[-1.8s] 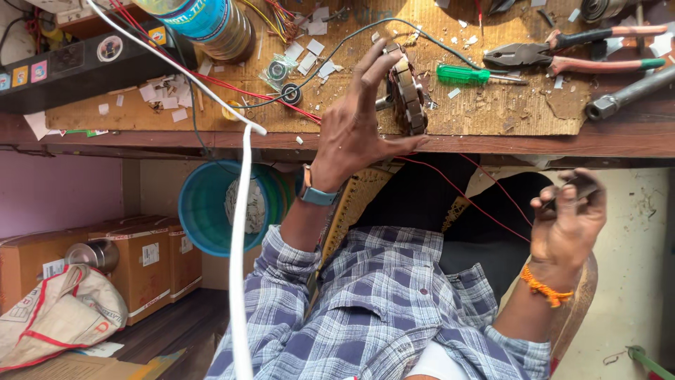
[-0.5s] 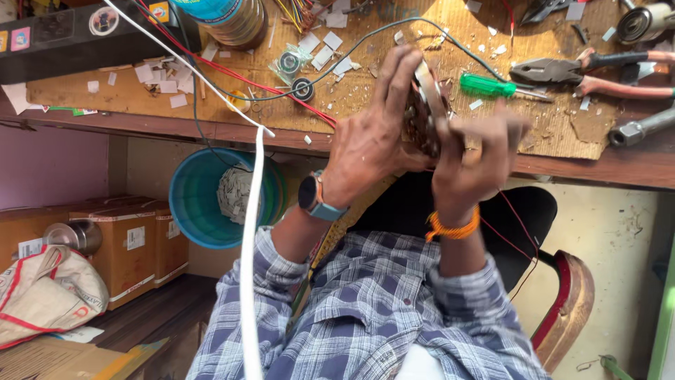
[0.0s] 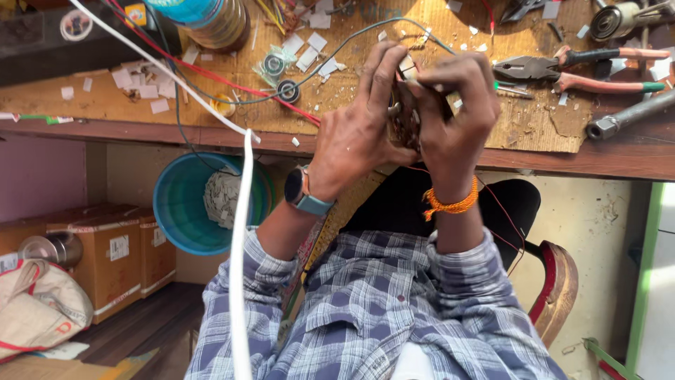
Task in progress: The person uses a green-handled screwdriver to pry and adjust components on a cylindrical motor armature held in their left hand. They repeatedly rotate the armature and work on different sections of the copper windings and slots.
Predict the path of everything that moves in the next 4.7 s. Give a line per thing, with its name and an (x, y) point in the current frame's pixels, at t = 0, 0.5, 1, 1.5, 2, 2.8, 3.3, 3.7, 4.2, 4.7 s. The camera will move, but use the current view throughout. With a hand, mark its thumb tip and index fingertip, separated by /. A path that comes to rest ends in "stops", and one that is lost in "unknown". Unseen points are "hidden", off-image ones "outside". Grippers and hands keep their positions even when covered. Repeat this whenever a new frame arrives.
green-handled screwdriver: (508, 91) (508, 91) (508, 91) (508, 91) (508, 91) (459, 98) (483, 214) (457, 193) (456, 181) (462, 175)
small piece of brown sandpaper: (422, 83) (421, 134) (426, 96) (433, 128) (501, 112) (434, 58) stops
left hand: (420, 156)/(397, 47) (421, 147)/(397, 37) (414, 154)/(394, 36) (414, 157)/(403, 45) (418, 161)/(402, 45) (419, 173)/(403, 53) (440, 159)/(404, 59) (445, 155)/(398, 57) stops
right hand: (418, 100)/(433, 102) (435, 102)/(448, 105) (424, 105)/(436, 109) (426, 113)/(440, 118) (490, 69)/(501, 72) (464, 101)/(467, 85) (458, 212)/(491, 200) (440, 177)/(464, 187) (441, 172)/(467, 171) (448, 176)/(472, 169)

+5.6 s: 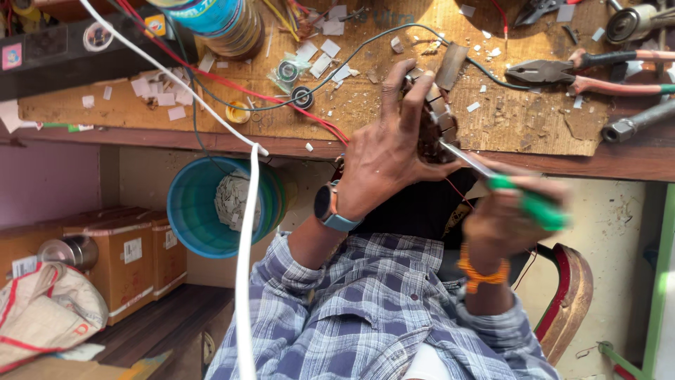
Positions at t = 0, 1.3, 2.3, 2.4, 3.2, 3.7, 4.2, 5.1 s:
copper-wound motor armature: (436, 116) (415, 104) (423, 125) (422, 116) stops
green-handled screwdriver: (508, 190) (545, 38) stops
small piece of brown sandpaper: (451, 66) (504, 121) (441, 82) (445, 90) (437, 130) (432, 155) (427, 110) (443, 106)
left hand: (452, 172)/(421, 74) (438, 151)/(406, 81) (434, 166)/(413, 66) (436, 164)/(412, 63) (426, 162)/(413, 63) (432, 165)/(407, 67) (430, 166)/(407, 64) (429, 161)/(408, 60)
right hand: (504, 185)/(521, 174) (514, 118)/(513, 102) (431, 87)/(445, 98) (434, 87)/(448, 97) (443, 107)/(454, 112) (440, 116)/(454, 119) (426, 110)/(438, 112) (443, 110)/(453, 116)

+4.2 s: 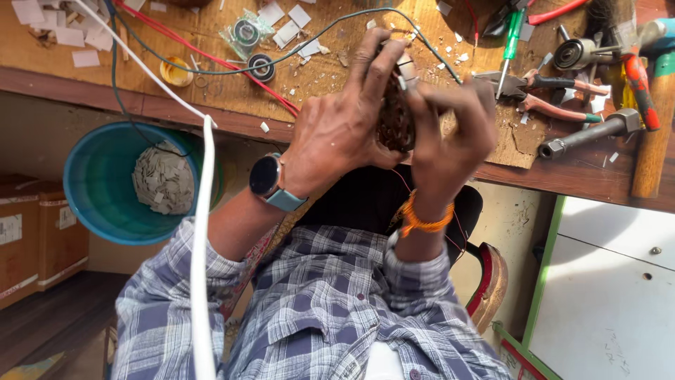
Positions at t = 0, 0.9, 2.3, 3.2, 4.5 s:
copper-wound motor armature: (397, 106) (400, 102) (414, 105) (410, 92) (404, 103)
small piece of brown sandpaper: (417, 93) (429, 89) (434, 143) (437, 95) (437, 65)
left hand: (399, 156)/(397, 37) (398, 150)/(398, 33) (410, 157)/(403, 35) (413, 150)/(399, 24) (407, 159)/(404, 39)
right hand: (409, 94)/(423, 98) (426, 96)/(433, 104) (455, 85)/(462, 99) (433, 89)/(443, 96) (432, 89)/(444, 96)

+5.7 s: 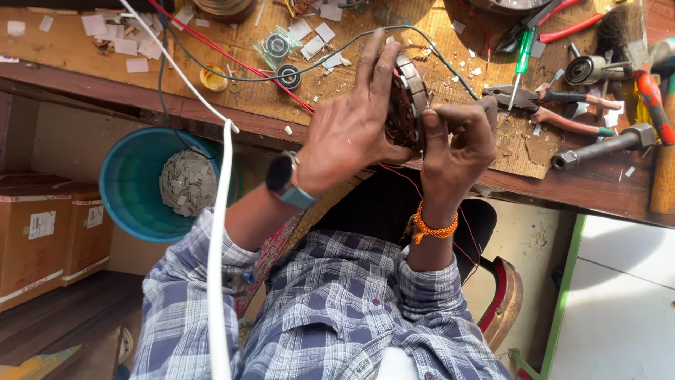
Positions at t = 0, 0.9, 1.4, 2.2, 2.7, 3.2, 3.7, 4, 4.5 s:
copper-wound motor armature: (406, 102) (417, 112) (414, 109) (409, 106) (413, 101) (414, 97) (409, 100) (416, 111) (419, 107)
small piece of brown sandpaper: (429, 112) (433, 141) (435, 95) (431, 68) (438, 116) (435, 125) (444, 85) (462, 115) (453, 110)
left hand: (412, 157)/(397, 42) (412, 162)/(425, 41) (414, 154)/(417, 40) (414, 152)/(417, 35) (405, 147)/(415, 34) (407, 152)/(411, 36) (393, 114)/(404, 48) (418, 162)/(413, 52) (414, 156)/(418, 52)
right hand: (430, 117)/(439, 122) (442, 90)/(451, 99) (431, 102)/(440, 107) (423, 76)/(432, 83) (433, 92)/(440, 98) (431, 110)/(441, 113) (452, 78)/(456, 88) (481, 98)/(479, 104) (458, 99)/(462, 102)

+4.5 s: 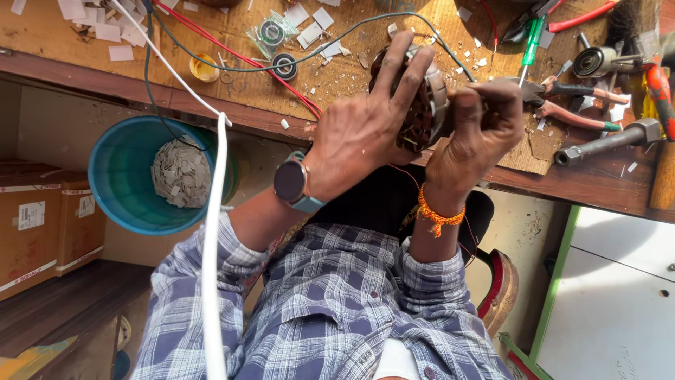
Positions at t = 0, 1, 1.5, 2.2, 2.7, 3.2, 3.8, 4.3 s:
small piece of brown sandpaper: (456, 108) (454, 60) hidden hidden (433, 145) (437, 89) (445, 147) (456, 101)
left hand: (414, 153)/(421, 46) (413, 141)/(427, 24) (409, 151)/(424, 33) (403, 152)/(423, 33) (406, 158)/(420, 35) (409, 152)/(422, 28) (406, 155)/(433, 38) (409, 155)/(435, 29)
right hand: (461, 97)/(465, 100) (435, 65)/(451, 83) (444, 68)/(456, 83) (436, 93)/(450, 100) (439, 120)/(449, 132) (433, 97)/(442, 103) (469, 109)/(471, 126) (448, 98)/(455, 111)

